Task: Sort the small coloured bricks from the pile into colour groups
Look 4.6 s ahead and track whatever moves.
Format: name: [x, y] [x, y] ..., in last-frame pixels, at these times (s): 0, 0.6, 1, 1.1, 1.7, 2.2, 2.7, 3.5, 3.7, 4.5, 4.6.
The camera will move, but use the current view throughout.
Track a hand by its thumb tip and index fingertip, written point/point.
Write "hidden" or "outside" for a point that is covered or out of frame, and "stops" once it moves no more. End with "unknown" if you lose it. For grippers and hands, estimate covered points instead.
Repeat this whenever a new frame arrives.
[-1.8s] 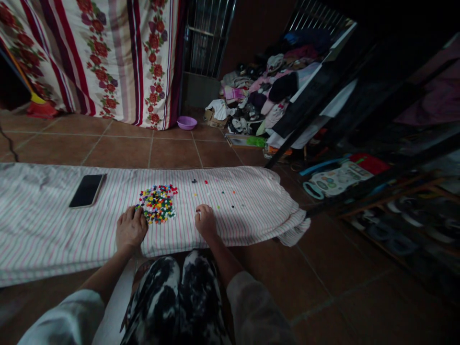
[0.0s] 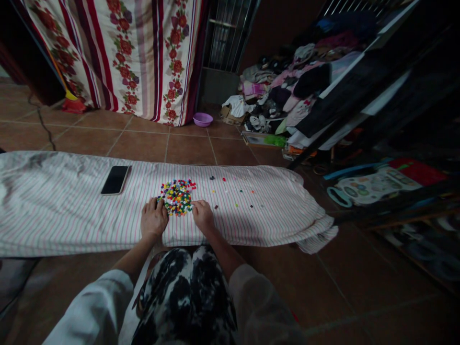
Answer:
small grey brick: [193, 207] [191, 205] [190, 204] [191, 203] [193, 206] [199, 205] [234, 202] [264, 208] stops
right hand: [195, 207]/[190, 204] [194, 205]/[192, 204] [192, 204]/[192, 204] [191, 204]/[192, 204] [192, 204]/[192, 205] [199, 203]/[197, 202] [234, 203]/[233, 202] [262, 209]/[263, 205] [261, 209]/[263, 204] [267, 210]/[264, 205] [266, 210]/[262, 206]

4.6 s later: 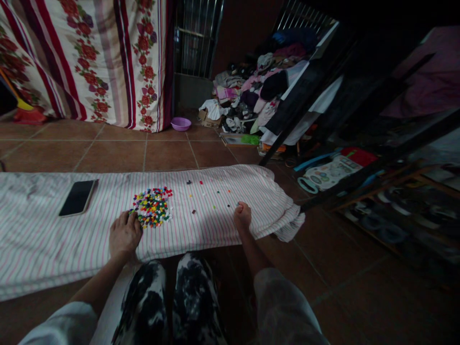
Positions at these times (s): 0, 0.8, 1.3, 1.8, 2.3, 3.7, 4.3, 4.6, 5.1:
small black brick: hidden hidden hidden hidden hidden [146, 210] [202, 207] [228, 207] [224, 207]
right hand: [241, 207]/[238, 203] [172, 224]/[165, 222] [167, 222]/[161, 218] [164, 225]/[159, 219] [160, 220]/[156, 218] [149, 212]/[149, 211] [204, 209]/[200, 205] [228, 208]/[224, 206] [226, 210]/[222, 205]

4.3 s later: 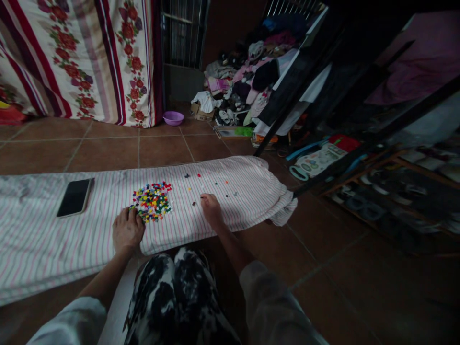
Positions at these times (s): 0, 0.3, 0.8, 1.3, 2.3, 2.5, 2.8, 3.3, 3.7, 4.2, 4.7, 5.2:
small black brick: [202, 198] [227, 197] stops
left hand: [138, 216]/[137, 209] [139, 216]/[136, 209] [138, 216]/[136, 209] [139, 216]/[136, 209] [138, 216]/[136, 209] [138, 216]/[137, 208] [138, 216]/[136, 209] [138, 216]/[137, 209] [134, 217]/[133, 205] [129, 221]/[129, 209] stops
right hand: [204, 200]/[200, 197] [227, 198]/[223, 196] [224, 200]/[220, 196] [225, 200]/[221, 193] [227, 198]/[224, 194] [221, 200]/[217, 196] [214, 201]/[211, 197] [213, 202]/[209, 197] [216, 202]/[213, 197] [216, 200]/[213, 197] [154, 219]/[147, 217] [144, 217]/[141, 218]

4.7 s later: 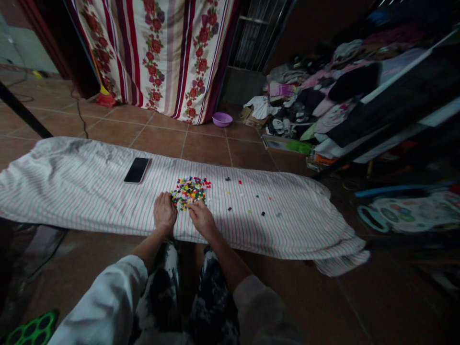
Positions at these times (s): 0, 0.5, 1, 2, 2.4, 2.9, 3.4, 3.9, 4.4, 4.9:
small tan brick: hidden hidden hidden [179, 204] [191, 199] [253, 191] [260, 184] [264, 184] [263, 182] [260, 185]
right hand: [191, 210]/[185, 206] [183, 205]/[180, 205] [180, 204]/[179, 206] [183, 203]/[183, 206] [196, 199]/[195, 201] [256, 191]/[254, 189] [263, 185]/[260, 184] [267, 185]/[265, 185] [265, 183]/[263, 179] [238, 185]/[233, 182]

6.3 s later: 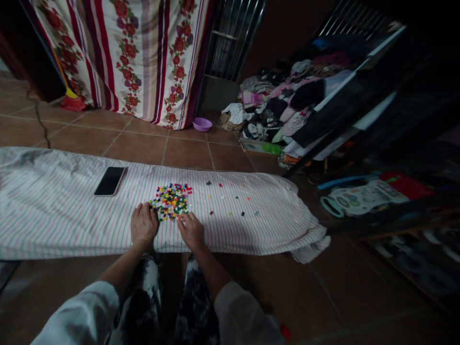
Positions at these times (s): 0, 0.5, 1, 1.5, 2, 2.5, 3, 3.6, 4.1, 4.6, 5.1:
small orange brick: [178, 218] [185, 217] [220, 208] [249, 200] stops

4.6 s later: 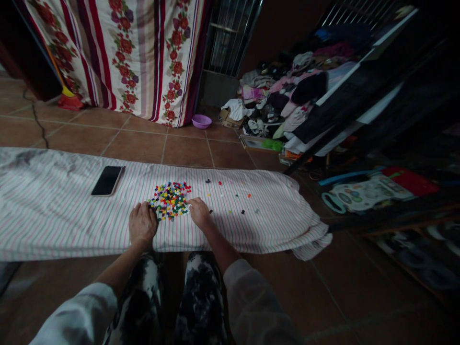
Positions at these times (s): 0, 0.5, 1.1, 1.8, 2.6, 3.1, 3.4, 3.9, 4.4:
small white brick: [188, 202] [188, 204] [199, 197] [222, 196] stops
right hand: [192, 206]/[186, 204] [191, 207]/[187, 205] [199, 200]/[196, 200] [224, 199]/[221, 195] [222, 198]/[219, 195] [223, 198]/[219, 195] [220, 196]/[218, 192] [187, 211]/[183, 210] [181, 215]/[178, 214]

